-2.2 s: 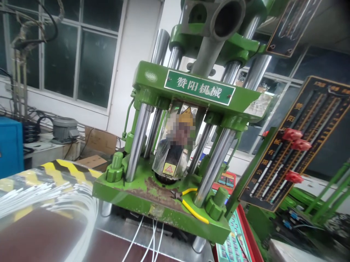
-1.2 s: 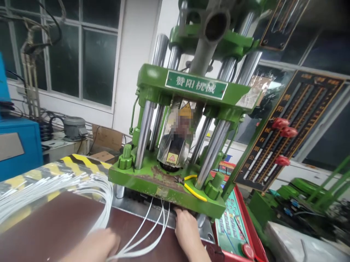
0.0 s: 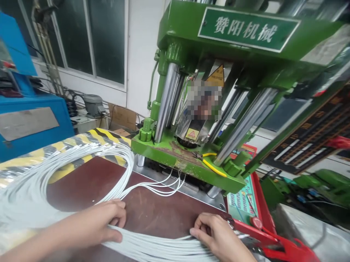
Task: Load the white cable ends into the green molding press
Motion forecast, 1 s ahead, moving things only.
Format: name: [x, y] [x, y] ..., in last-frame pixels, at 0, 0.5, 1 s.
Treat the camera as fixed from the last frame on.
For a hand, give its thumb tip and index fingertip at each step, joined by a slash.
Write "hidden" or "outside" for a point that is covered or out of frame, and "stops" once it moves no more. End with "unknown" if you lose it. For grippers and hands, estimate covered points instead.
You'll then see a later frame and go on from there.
right hand: [192, 228]/[198, 235] [207, 231]/[216, 247] [207, 214]/[208, 221]

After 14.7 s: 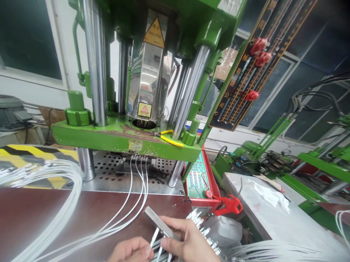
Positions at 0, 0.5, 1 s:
bunch of white cables: [133, 207] [133, 207] [133, 188]
metal cable holder bar: [161, 223] [159, 215] [159, 192]
bunch of white cables: [160, 249] [161, 236] [159, 206]
right hand: [161, 246]/[159, 219] [163, 237]/[157, 214] [167, 199]/[160, 190]

